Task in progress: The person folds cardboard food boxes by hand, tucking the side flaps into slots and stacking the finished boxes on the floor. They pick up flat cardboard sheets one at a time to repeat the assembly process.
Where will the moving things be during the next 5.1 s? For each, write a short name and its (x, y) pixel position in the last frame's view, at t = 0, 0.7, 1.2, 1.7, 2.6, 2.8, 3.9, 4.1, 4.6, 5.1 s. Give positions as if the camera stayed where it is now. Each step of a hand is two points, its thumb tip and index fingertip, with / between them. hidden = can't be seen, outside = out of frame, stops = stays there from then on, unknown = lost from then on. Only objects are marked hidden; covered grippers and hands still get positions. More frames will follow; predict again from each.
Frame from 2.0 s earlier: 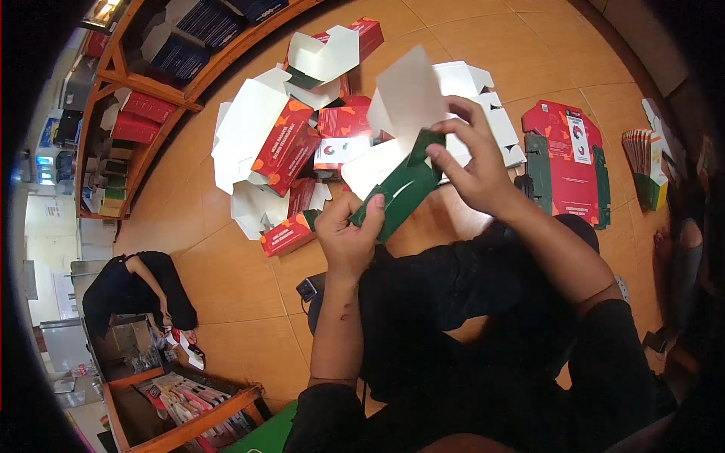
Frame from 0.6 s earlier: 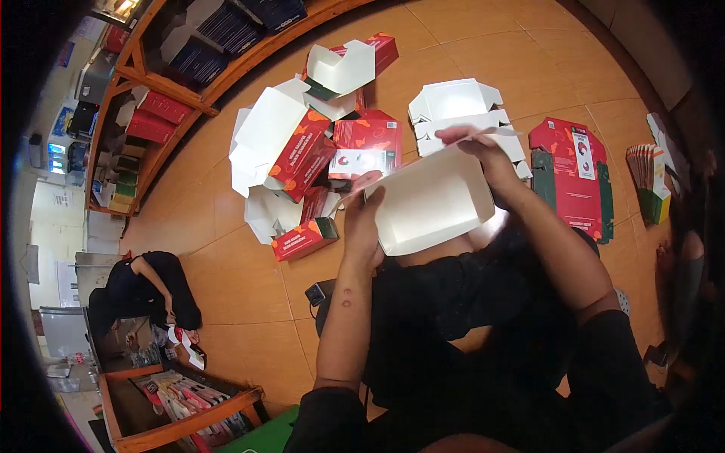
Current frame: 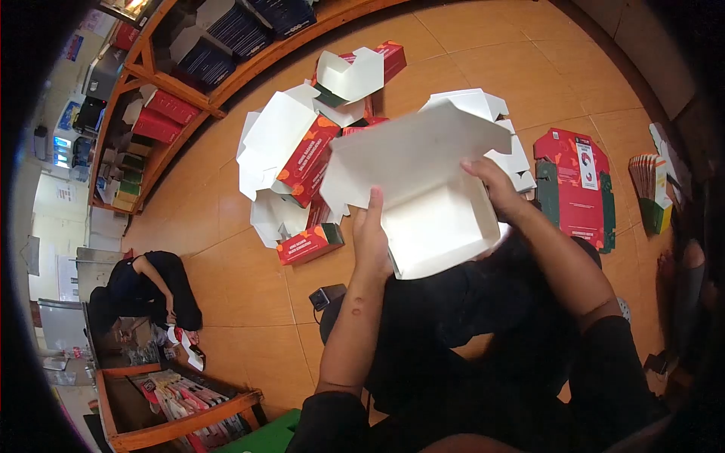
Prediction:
red and green cardboard food box: (426, 193) (374, 115) (279, 129) stops
red and green cardboard food box: (481, 105) (481, 105) (481, 105) (481, 105) (466, 193) (467, 189) (457, 178) (439, 186) (440, 194) (437, 188)
left hand: (374, 190)/(387, 184) (324, 214)/(348, 203) (334, 204)/(353, 194) (341, 201)/(360, 193) (423, 209)/(423, 200) (422, 210)/(423, 204) (432, 213)/(423, 206) (419, 197)/(425, 203) (426, 198)/(432, 200) (398, 204)/(396, 191)
right hand: (462, 160)/(449, 167) (439, 117)/(437, 122) (435, 190)/(432, 162) (458, 197)/(457, 186) (442, 229)/(433, 214) (443, 234)/(435, 214) (484, 155)/(481, 151) (468, 159)/(469, 159) (454, 180)/(456, 171) (466, 177)/(467, 170)

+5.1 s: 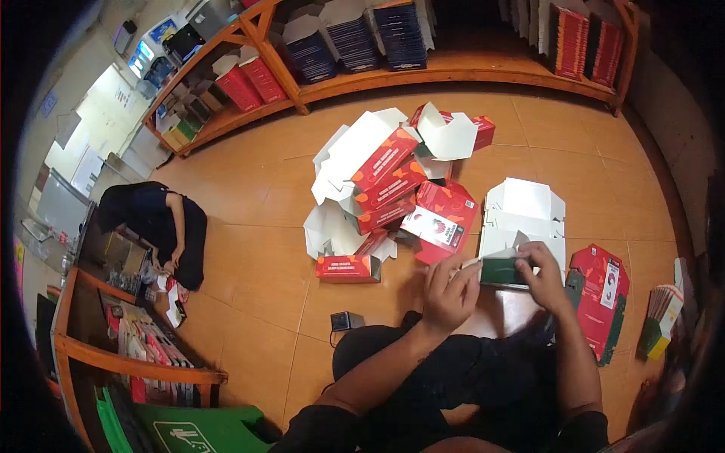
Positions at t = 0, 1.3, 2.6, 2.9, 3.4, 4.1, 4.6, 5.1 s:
red and green cardboard food box: (498, 266) (495, 295) (487, 290) (489, 300) (493, 295) (494, 272) (493, 275) (496, 247)
left hand: (473, 268)/(476, 257) (500, 291)/(497, 287) (469, 270)/(469, 270) (485, 296)/(477, 286) (491, 305)/(483, 299) (483, 282)/(474, 287) (488, 285)/(480, 287) (506, 305)/(507, 271)
right hand: (520, 264)/(522, 259) (515, 289)/(519, 286) (509, 288)/(509, 291) (496, 297)/(499, 300) (498, 298)/(498, 299) (545, 261)/(542, 261) (512, 272)/(515, 261) (528, 262)/(523, 254)

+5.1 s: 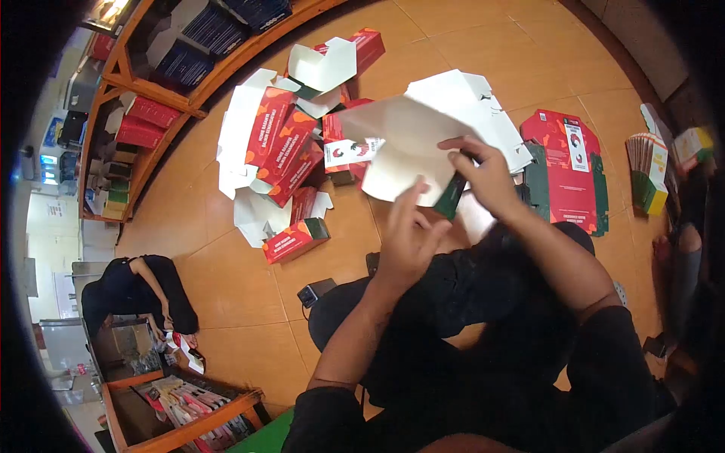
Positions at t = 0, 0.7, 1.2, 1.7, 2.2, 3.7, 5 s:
red and green cardboard food box: (410, 156) (415, 185) (402, 102) (335, 54) stops
red and green cardboard food box: (476, 113) (476, 113) (476, 113) (476, 113) (476, 113) (418, 210) (399, 191)
left hand: (441, 221)/(423, 182) (363, 186)/(365, 179) (346, 187)/(350, 184) (338, 188)/(345, 179) (341, 187)/(353, 177) (403, 204)/(412, 212) (366, 194)/(358, 180)
right hand: (452, 158)/(443, 152) (452, 140)/(441, 149) (450, 110)/(444, 113) (453, 191)/(444, 165) (450, 194)/(440, 176) (418, 168)/(423, 160) (426, 168)/(430, 170)

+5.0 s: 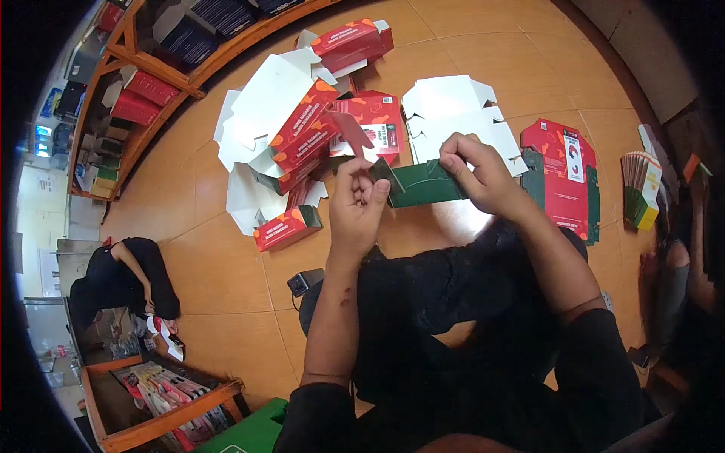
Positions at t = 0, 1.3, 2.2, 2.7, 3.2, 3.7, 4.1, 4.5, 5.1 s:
red and green cardboard food box: (410, 181) (413, 168) (437, 211) (424, 201) (438, 188) (421, 168) (420, 163) (411, 164) (411, 147)
left hand: (381, 180)/(373, 165) (437, 209)/(413, 173) (430, 227)/(423, 194) (387, 193)/(391, 185) (429, 210)/(421, 194) (398, 187)/(393, 192) (400, 189)/(396, 185) (400, 190)/(396, 185) (426, 205)/(410, 170)
right hand: (444, 159)/(446, 162) (432, 177)/(433, 168) (447, 234)/(434, 222) (445, 192)/(453, 199) (442, 201)/(447, 201) (506, 124)/(500, 122) (434, 159)/(438, 140) (431, 171)/(434, 156) (437, 158)/(433, 146)

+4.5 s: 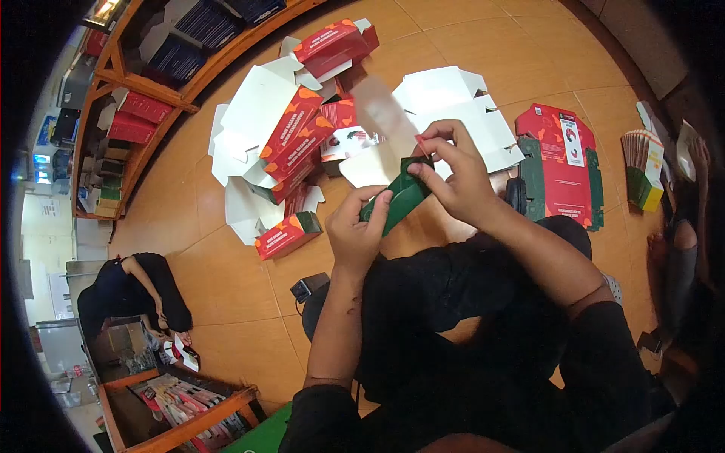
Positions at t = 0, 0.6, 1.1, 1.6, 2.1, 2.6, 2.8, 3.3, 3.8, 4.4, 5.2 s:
red and green cardboard food box: (391, 168) (391, 150) (404, 190) (365, 148) (262, 114) stops
red and green cardboard food box: (461, 111) (461, 111) (461, 111) (461, 111) (461, 111) (461, 111) (461, 111) (418, 96) (413, 224) (407, 223) (429, 230)
left hand: (385, 194)/(380, 189) (412, 207)/(392, 172) (355, 187)/(350, 162) (288, 186)/(307, 170) (267, 207)/(286, 197) (274, 200)/(294, 188) (280, 198)/(300, 186) (290, 190)/(304, 183) (406, 209)/(371, 176) (402, 198)/(416, 206) (415, 210)/(433, 215)
right hand: (415, 171)/(417, 155) (421, 157)/(417, 144) (458, 118)/(437, 129) (436, 152)/(434, 146) (345, 69)/(358, 58) (438, 191)/(427, 170) (438, 189)/(430, 172) (453, 91)/(457, 93) (425, 172)/(426, 177) (415, 182)/(416, 172) (431, 202)/(431, 195)

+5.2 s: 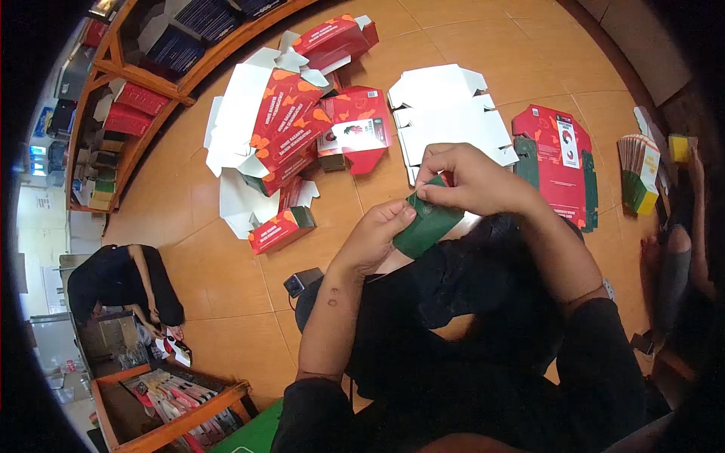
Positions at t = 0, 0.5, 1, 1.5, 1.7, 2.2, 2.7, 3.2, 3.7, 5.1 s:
red and green cardboard food box: (426, 224) (428, 195) (378, 159) (381, 163) (384, 162) (412, 155) (406, 175) (418, 210) (423, 199) (395, 171)
left hand: (411, 206)/(429, 212) (322, 196)/(327, 181) (352, 178)/(334, 152) (378, 186)/(366, 170) (401, 196)/(396, 181) (329, 171)/(343, 167) (378, 189)/(377, 182) (398, 205)/(397, 208) (410, 203)/(398, 188) (375, 179)/(373, 188)
right hand: (428, 198)/(427, 191) (441, 167)/(446, 165) (425, 158)/(428, 158) (417, 175)/(421, 168) (410, 191)/(412, 183) (473, 164)/(477, 161) (432, 204)/(413, 179) (426, 202)/(434, 211) (426, 204)/(433, 212) (415, 158)/(409, 135)

